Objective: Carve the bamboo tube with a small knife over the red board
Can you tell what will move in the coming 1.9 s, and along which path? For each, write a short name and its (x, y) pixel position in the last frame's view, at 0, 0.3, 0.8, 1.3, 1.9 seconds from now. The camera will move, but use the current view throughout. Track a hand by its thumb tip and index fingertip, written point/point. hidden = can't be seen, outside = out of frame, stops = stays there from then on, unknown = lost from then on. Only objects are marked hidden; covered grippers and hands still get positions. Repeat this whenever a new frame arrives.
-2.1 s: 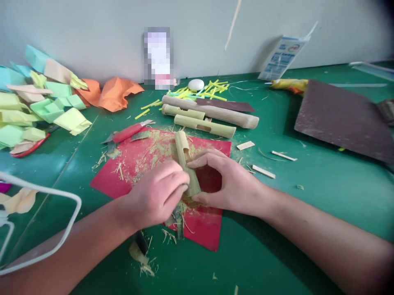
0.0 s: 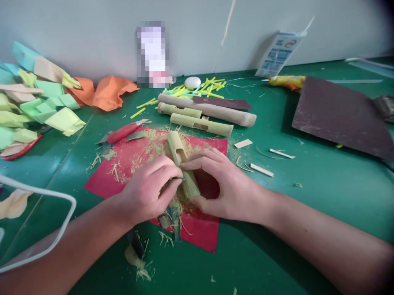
small dark knife blade: (179, 179) (177, 175) (180, 177) (185, 194) (180, 180)
left hand: (178, 182)/(184, 181) (177, 177)/(182, 176) (180, 182)/(180, 183) (183, 193)/(188, 193) (179, 186)/(182, 186)

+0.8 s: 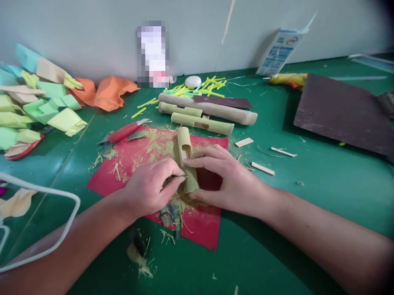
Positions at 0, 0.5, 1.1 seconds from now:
small dark knife blade: (181, 176) (186, 193) (182, 178)
left hand: (181, 181)/(181, 182) (185, 191)/(189, 192) (181, 184)/(183, 185)

